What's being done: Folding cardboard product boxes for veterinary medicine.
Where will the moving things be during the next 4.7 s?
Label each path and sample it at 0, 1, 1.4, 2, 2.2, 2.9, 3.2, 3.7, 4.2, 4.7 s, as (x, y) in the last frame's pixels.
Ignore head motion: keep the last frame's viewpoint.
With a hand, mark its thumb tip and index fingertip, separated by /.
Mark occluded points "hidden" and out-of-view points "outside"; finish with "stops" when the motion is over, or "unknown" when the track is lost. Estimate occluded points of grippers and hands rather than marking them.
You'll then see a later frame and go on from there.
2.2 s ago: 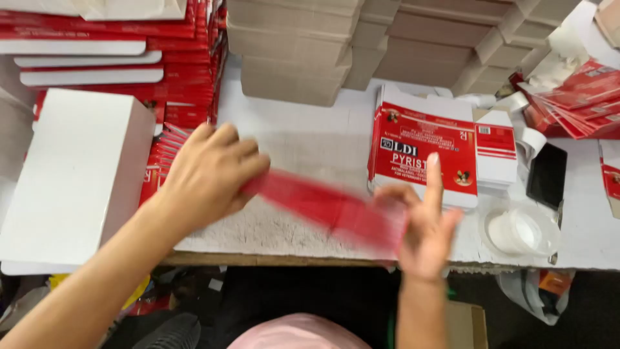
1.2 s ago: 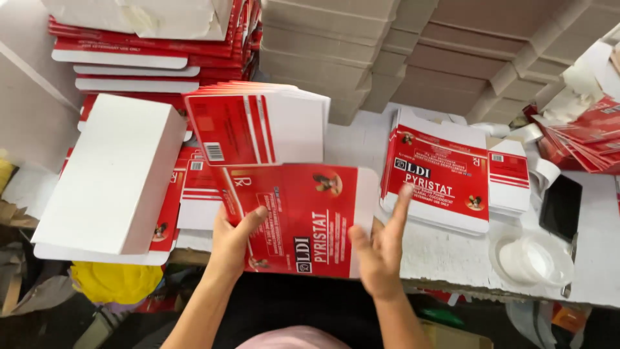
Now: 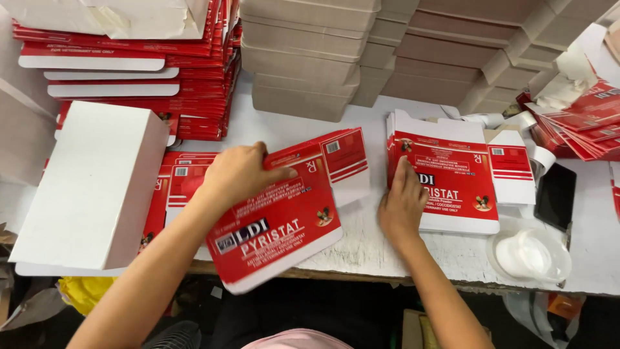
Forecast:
bundle of folded red Pyristat cartons: (283, 213) (290, 197) (295, 195) (295, 198) (296, 199) (294, 200) (294, 199) (270, 144) stops
clear plastic cup of white glue: (530, 255) (530, 255) (530, 255) (530, 255) (530, 255) (530, 255) (530, 255) (523, 255) (547, 247) (554, 245)
left hand: (296, 176)/(260, 164) (290, 152)/(274, 132) (275, 149)/(261, 128) (276, 147)/(261, 134) (282, 151)/(262, 134) (303, 174)/(285, 139) (311, 186)/(297, 152) (307, 181)/(298, 150) (304, 183)/(294, 149) (318, 207)/(314, 174)
right hand: (388, 193)/(408, 158) (335, 160)/(353, 133) (335, 164)/(353, 137) (349, 162)/(364, 133) (348, 164)/(365, 135) (344, 172)/(355, 142) (351, 171)/(372, 142) (491, 250)/(599, 306) (509, 242)/(616, 289) (429, 212)/(446, 171)

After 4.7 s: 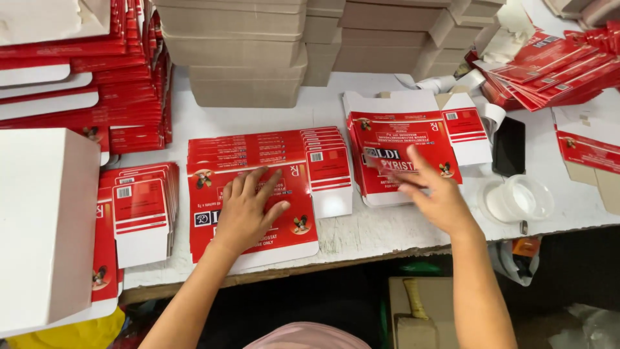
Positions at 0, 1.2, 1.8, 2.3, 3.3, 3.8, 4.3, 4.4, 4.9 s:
flat red Pyristat carton: (407, 150) (259, 225) (270, 209) (276, 201) (275, 201) (272, 205) (264, 206) (260, 206) (258, 210)
left hand: (287, 205)/(276, 171) (177, 179)/(192, 181) (221, 184)/(205, 157) (262, 201)/(210, 162) (261, 202)/(210, 165) (260, 200)/(212, 166) (260, 202)/(209, 170) (260, 202)/(207, 171) (255, 204)/(204, 173)
right hand: (401, 190)/(412, 145) (349, 170)/(368, 121) (343, 169)/(362, 121) (486, 195)/(541, 164) (520, 213)/(524, 206) (395, 177)/(390, 154) (361, 150)/(351, 134) (330, 158)/(320, 137) (237, 186)/(227, 167)

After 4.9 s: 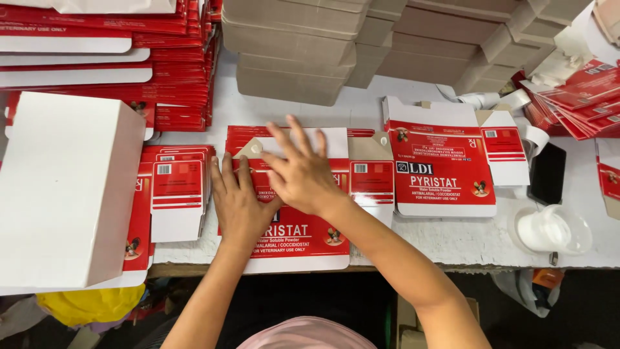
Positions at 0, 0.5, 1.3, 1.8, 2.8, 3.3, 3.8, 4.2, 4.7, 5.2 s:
flat red Pyristat carton: (295, 202) (284, 201) (270, 216) (270, 214) (298, 206) (292, 213) (292, 213) (292, 213) (292, 213) hidden
flat red Pyristat carton: (441, 163) (441, 163) (441, 163) (441, 163) (441, 163) (440, 166) (362, 180) (269, 198) (331, 207) (291, 204)
left hand: (285, 195)/(240, 158) (212, 156)/(221, 135) (277, 174)/(238, 139) (288, 183)/(236, 138) (295, 182)/(254, 131) (306, 192)/(313, 175) (278, 177)/(285, 164) (211, 160)/(242, 154) (262, 151)/(270, 158) (274, 188)/(243, 148)
right hand: (271, 175)/(263, 155) (364, 138)/(406, 102) (319, 142)/(314, 109) (350, 175)/(361, 151) (389, 142)/(422, 113) (487, 137)/(554, 101) unknown

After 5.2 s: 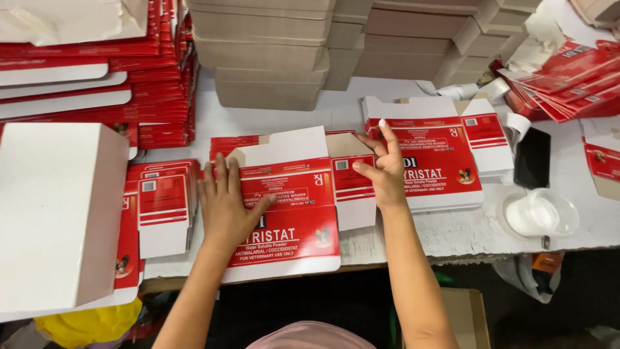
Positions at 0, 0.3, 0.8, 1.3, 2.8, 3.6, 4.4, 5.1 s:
flat red Pyristat carton: (283, 206) (286, 204) (284, 202) (283, 201) (277, 209) (289, 216) (271, 212) (277, 217)
left hand: (264, 192)/(231, 156) (278, 196)/(232, 152) (277, 196)/(233, 152) (273, 195)/(226, 154) (265, 196)/(215, 163) (237, 166)/(238, 159) (281, 190)/(227, 152) (276, 177)/(227, 144)
right hand: (357, 165)/(383, 120) (453, 184)/(495, 151) (510, 224)/(537, 217) (553, 229)/(558, 214) (265, 174)/(252, 156) (348, 148)/(361, 114) (343, 173)/(351, 150) (346, 157)/(361, 127)

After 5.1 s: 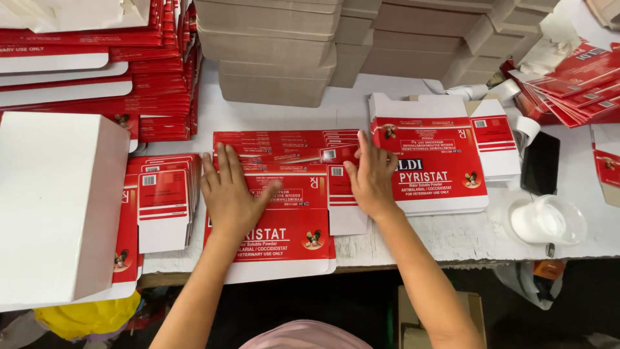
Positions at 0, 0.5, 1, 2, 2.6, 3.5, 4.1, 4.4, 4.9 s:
flat red Pyristat carton: (429, 157) (429, 157) (393, 173) (287, 221) (285, 211) (284, 210) (284, 210) (288, 208) (277, 210)
left hand: (275, 180)/(225, 146) (287, 196)/(293, 177) (287, 201)/(285, 179) (224, 164)/(231, 168) (279, 200)/(234, 162) (276, 198)/(232, 158) (274, 199)/(233, 160) (277, 199)/(235, 163) (274, 199)/(232, 166)
right hand: (347, 160)/(363, 129) (462, 126)/(528, 94) unknown

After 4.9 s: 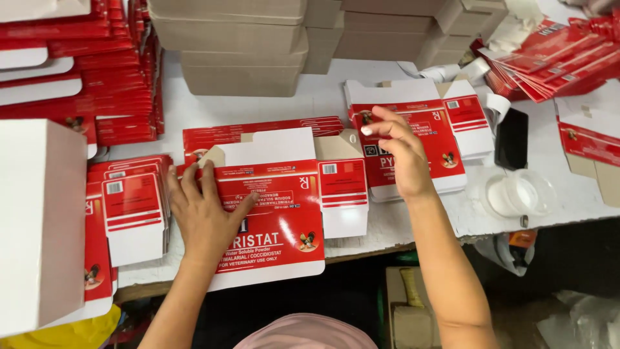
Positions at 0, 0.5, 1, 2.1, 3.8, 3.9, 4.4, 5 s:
flat red Pyristat carton: (412, 141) (412, 141) (412, 141) (412, 141) hidden (307, 128) (244, 212) (277, 222)
left hand: (255, 198)/(208, 165) (251, 197)/(199, 165) (203, 178)/(196, 154) (267, 197)/(204, 152) (271, 203)/(272, 185) (257, 200)/(258, 194) (152, 189)/(166, 188) (192, 165)/(205, 170)
right hand: (375, 147)/(360, 138) (238, 174)/(218, 160) (342, 144)/(375, 102) (344, 173)/(350, 146) unknown

